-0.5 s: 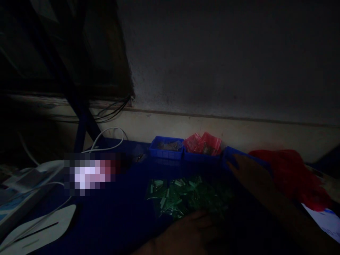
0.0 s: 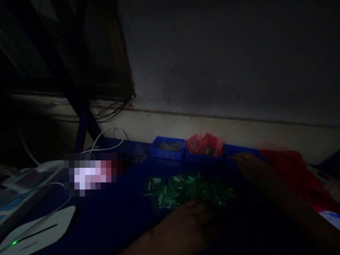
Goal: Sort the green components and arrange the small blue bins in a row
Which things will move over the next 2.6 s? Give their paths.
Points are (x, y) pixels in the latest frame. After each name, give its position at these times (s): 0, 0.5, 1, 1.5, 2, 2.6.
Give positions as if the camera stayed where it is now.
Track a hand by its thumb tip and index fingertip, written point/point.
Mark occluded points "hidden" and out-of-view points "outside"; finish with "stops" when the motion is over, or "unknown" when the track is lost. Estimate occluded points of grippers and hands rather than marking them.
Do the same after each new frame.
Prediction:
small blue plastic bin: (204, 156) (204, 156) (209, 154) (208, 153) (208, 167) (216, 150)
pile of bagged green components: (189, 192) (195, 194) (198, 206) stops
bunch of red plastic bags: (205, 145) (205, 145) (209, 148) (211, 178) (213, 190) (213, 190)
left hand: (220, 241)/(222, 236) (194, 204)/(192, 210) (177, 174)/(173, 184) (174, 179)/(175, 181) (171, 176)/(172, 180) (171, 176)/(173, 179)
right hand: (240, 164)/(229, 163) (216, 155)/(216, 155) (223, 158)/(224, 158) (231, 168)/(238, 172) (238, 171)/(233, 173) (245, 159)/(247, 160)

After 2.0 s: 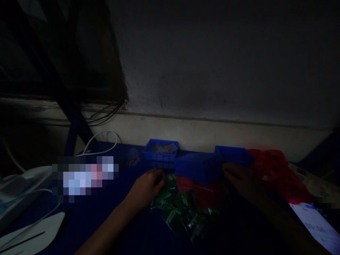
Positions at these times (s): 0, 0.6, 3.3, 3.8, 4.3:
small blue plastic bin: (198, 168) (205, 151) (200, 154) stops
small blue plastic bin: (161, 151) (161, 151) (162, 155) (167, 152) (172, 149)
bunch of clear plastic bags: (162, 149) (162, 149) (162, 153) (168, 149) (171, 147)
left hand: (163, 178)/(165, 182) (163, 178)/(165, 181) (149, 156)/(148, 160) (150, 158)/(151, 155) (156, 157)/(156, 156)
right hand: (225, 171)/(221, 172) (230, 159)/(233, 160) (205, 203)/(198, 181) (206, 204)/(198, 180) (204, 166)/(200, 173)

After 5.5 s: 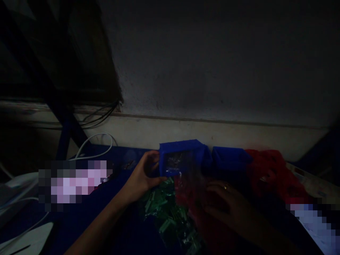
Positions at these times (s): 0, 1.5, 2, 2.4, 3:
small blue plastic bin: (181, 157) (156, 153) (163, 157) stops
pile of bagged green components: (169, 213) (169, 213) (169, 213) (169, 215) (179, 216)
bunch of red plastic bags: (202, 207) (209, 217) (209, 217) (209, 219) (208, 208)
bunch of clear plastic bags: (183, 168) (183, 192) (183, 192) (183, 192) (184, 185)
left hand: (166, 179)/(161, 156) (142, 155)/(138, 158) (149, 160)/(146, 153) (148, 242)/(153, 202) (156, 193)/(169, 183)
right hand: (207, 205)/(204, 191) (213, 194)/(207, 189) (211, 195)/(205, 190) (206, 203)/(201, 189) (205, 220)/(197, 184)

